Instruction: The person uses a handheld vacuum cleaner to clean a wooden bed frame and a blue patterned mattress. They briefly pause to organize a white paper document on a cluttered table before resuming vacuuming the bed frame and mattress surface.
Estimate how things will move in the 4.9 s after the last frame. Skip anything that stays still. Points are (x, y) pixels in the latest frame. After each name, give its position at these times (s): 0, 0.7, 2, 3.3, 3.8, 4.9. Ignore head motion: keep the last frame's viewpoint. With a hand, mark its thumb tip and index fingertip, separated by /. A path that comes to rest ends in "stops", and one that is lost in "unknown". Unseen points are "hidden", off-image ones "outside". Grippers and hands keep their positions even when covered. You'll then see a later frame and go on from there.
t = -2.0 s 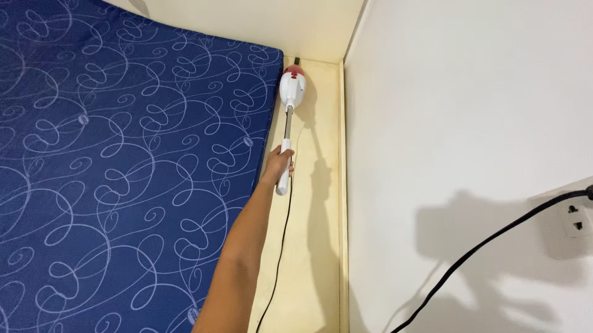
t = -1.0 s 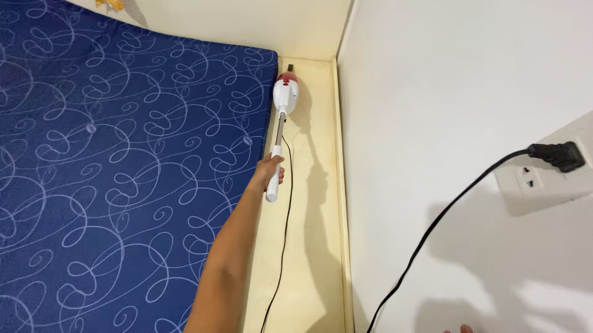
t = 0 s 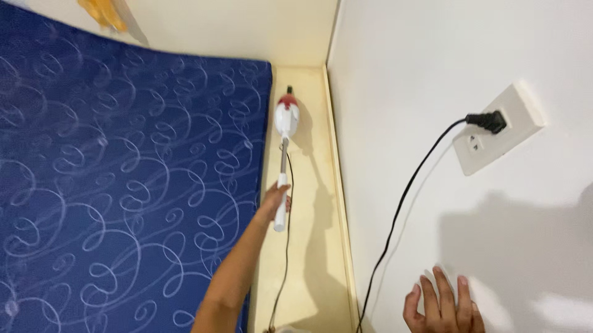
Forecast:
red and white corded stick vacuum cleaner: (286, 125) (292, 146) (301, 159) (301, 164) (300, 143) (319, 101)
left hand: (288, 185)/(286, 180) (292, 210)/(293, 207) (308, 243)/(306, 238) (310, 271)/(306, 261) (305, 214)/(302, 210) (326, 154)/(318, 148)
right hand: (421, 286)/(429, 279) (428, 278)/(435, 270) (303, 196)/(300, 190) (290, 197)/(288, 205) (321, 228)/(311, 236) (336, 156)/(330, 162)

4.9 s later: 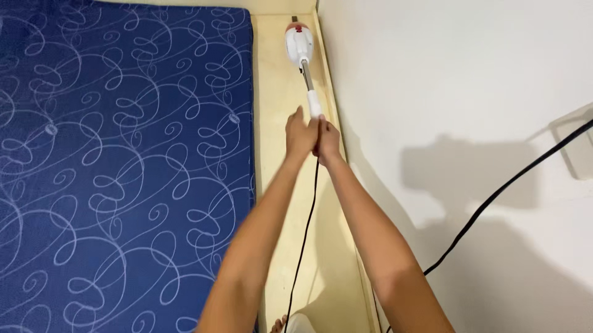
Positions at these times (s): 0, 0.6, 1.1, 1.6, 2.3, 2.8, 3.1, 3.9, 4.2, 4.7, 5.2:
red and white corded stick vacuum cleaner: (300, 50) (304, 53) (305, 64) (309, 75) (311, 88) (313, 98) (312, 106) (311, 120) (308, 126) (302, 146) (293, 160)
left hand: (312, 114)/(303, 108) (291, 203)/(275, 184) (256, 217)/(242, 198) (273, 226)/(261, 207) (292, 233)/(282, 211) (295, 242)/(284, 220) (297, 249)/(288, 226) (317, 198)/(317, 198) (314, 197)/(315, 204) (307, 205)/(302, 214) (296, 238)/(297, 245)
right hand: (323, 115)/(317, 122) (331, 119)/(321, 127) (317, 140)/(308, 142) (326, 152)/(320, 153) (330, 164)/(323, 169) (334, 169)/(323, 175) (332, 176)/(322, 182) (326, 188)/(312, 194) (322, 190)/(307, 194) (304, 226)/(290, 237) (300, 260)/(288, 267)

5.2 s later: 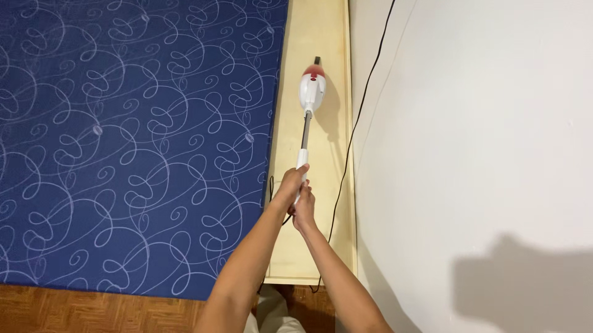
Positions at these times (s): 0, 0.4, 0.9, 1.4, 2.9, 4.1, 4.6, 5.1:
red and white corded stick vacuum cleaner: (311, 96) (297, 101) (275, 117) (252, 150) (194, 255) (207, 261) (225, 240) (246, 217)
left hand: (307, 165)/(306, 175) (308, 172)/(309, 182) (283, 188)/(285, 197) (259, 219)/(261, 225) outside outside outside outside
right hand: (307, 183)/(297, 189) (313, 191)/(300, 197) (287, 206)/(274, 215) (257, 242)/(247, 253) (170, 310)/(160, 315) (190, 274)/(185, 281) (208, 245)/(202, 250) (221, 227)/(214, 233)

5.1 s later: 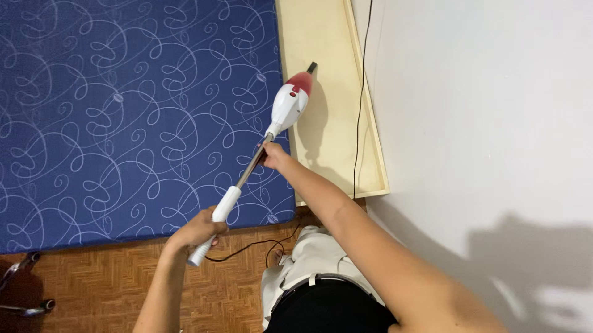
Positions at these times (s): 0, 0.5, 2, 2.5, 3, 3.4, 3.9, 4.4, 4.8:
red and white corded stick vacuum cleaner: (286, 111) (302, 99) (320, 48) (306, 40) (289, 38) (283, 56) (285, 113) (286, 120) (288, 120)
left hand: (226, 228)/(227, 213) (273, 203)/(265, 195) (342, 119)/(338, 125) (340, 104)/(338, 111) (307, 102)/(306, 108) (285, 134)/(287, 142) (267, 244)/(264, 238) (257, 235)/(252, 237) (259, 232)/(255, 233)
right hand: (262, 138)/(257, 142) (286, 124)/(281, 127) (321, 93)/(322, 92) (317, 91)/(318, 78) (300, 85)/(296, 82) (288, 98)/(290, 89) (267, 125)/(278, 104) (272, 128)/(281, 105) (277, 123)/(288, 107)

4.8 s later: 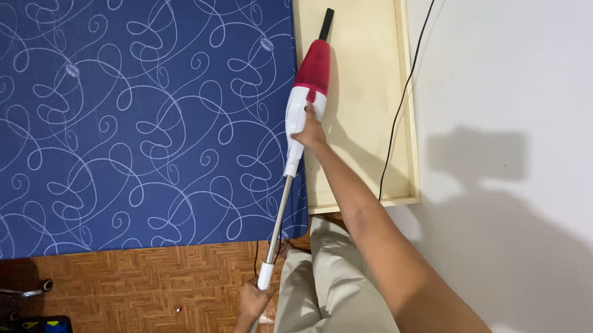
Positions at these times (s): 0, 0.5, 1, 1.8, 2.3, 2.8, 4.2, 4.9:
red and white corded stick vacuum cleaner: (304, 113) (288, 114) (253, 127) (244, 128) stops
left hand: (270, 288)/(264, 283) (260, 282)/(251, 279) (256, 274)/(245, 274) (351, 186)/(354, 165) (357, 188)/(367, 177) (387, 181)/(399, 170) (337, 170)/(337, 164) (238, 195)/(224, 195)
right hand: (293, 134)/(309, 109) (282, 144)/(283, 136) (265, 165)/(273, 150) (352, 185)/(367, 172) (360, 186)/(382, 176) (387, 184)/(402, 184) (339, 164)/(331, 164) (357, 137)/(353, 142)

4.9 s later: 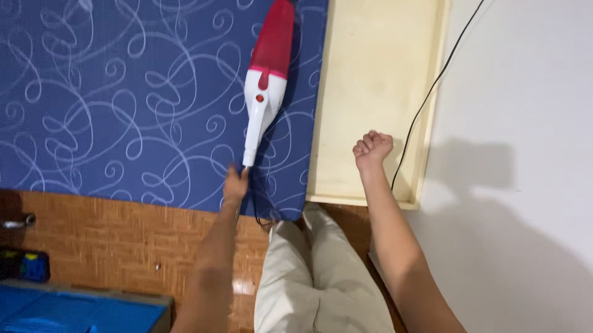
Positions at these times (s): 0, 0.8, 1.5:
red and white corded stick vacuum cleaner: (262, 102) (268, 162) (283, 212)
left hand: (246, 168)/(231, 164) (220, 305)/(217, 309) outside
right hand: (379, 133)/(373, 137) (262, 162)/(255, 171) (283, 234)/(270, 228)

